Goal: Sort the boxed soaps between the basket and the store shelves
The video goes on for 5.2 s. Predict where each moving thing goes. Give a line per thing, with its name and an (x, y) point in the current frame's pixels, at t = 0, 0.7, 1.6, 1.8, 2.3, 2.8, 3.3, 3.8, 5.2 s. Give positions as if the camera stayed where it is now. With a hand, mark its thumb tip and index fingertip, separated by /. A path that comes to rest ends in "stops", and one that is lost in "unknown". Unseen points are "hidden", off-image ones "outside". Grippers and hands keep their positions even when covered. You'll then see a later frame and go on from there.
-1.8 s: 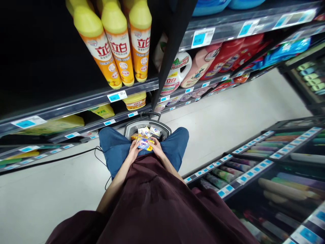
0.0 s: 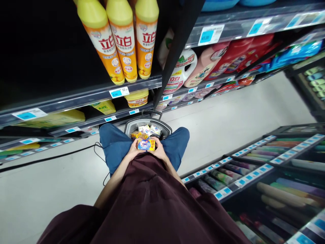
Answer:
left hand: (146, 151)/(142, 140) (146, 151)/(142, 140) (144, 146)/(142, 140) (143, 143)/(142, 140) (140, 140)/(141, 140) (139, 139)/(141, 139) (139, 139)/(141, 140) (139, 139)/(141, 140) (145, 150)/(142, 139)

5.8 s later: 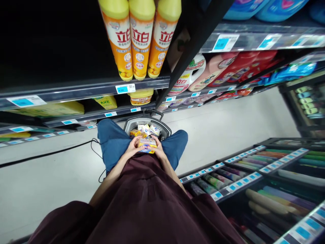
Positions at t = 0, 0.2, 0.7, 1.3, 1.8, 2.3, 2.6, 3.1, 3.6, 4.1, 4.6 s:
yellow and blue OMO soap box: (147, 145) (148, 143) (143, 142) (144, 151) (144, 152) (144, 150) (144, 150) stops
left hand: (144, 148)/(142, 137) (145, 148)/(142, 135) (137, 140)/(140, 137) (143, 143)/(146, 147) unknown
right hand: (148, 148)/(151, 136) (150, 144)/(153, 135) (149, 145)/(149, 136) (151, 140)/(147, 138) (147, 143)/(146, 141) (145, 149)/(146, 143) (146, 148)/(146, 143) (151, 142)/(146, 141) (152, 141)/(146, 141) (153, 140)/(146, 141) (154, 139)/(147, 141)

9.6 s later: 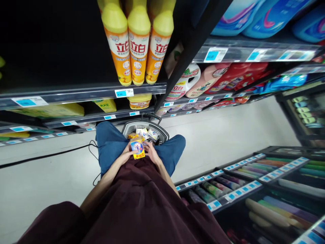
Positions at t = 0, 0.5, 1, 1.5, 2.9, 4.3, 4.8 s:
left hand: (138, 151)/(136, 143) (136, 147)/(134, 141) (135, 145)/(135, 143) (135, 144)/(134, 145) stops
right hand: (149, 143)/(143, 143) (141, 153)/(144, 142) (149, 143)/(150, 140) stops

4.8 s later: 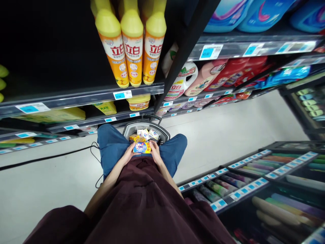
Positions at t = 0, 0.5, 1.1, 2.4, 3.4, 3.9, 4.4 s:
yellow and blue OMO soap box: (142, 148) (142, 148) (142, 148) (150, 149) stops
left hand: (135, 143)/(139, 143) (135, 143)/(139, 143) (135, 143)/(139, 143) (138, 150)/(141, 147) (146, 156)/(149, 142) stops
right hand: (150, 143)/(149, 141) (150, 143)/(149, 141) (150, 142)/(149, 141) (154, 141)/(148, 142) (153, 145)/(148, 145) (160, 142)/(149, 141) (158, 142)/(149, 141)

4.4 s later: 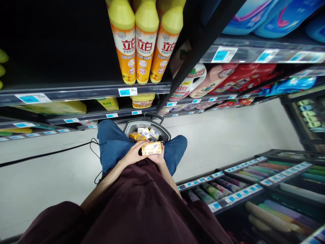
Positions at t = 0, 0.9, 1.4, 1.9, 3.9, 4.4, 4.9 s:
yellow and blue OMO soap box: (151, 148) (149, 151) (143, 143) (138, 134) outside outside outside
left hand: (147, 155)/(149, 142) (145, 162)/(147, 146) unknown
right hand: (159, 142)/(150, 141) (152, 146)/(145, 147) unknown

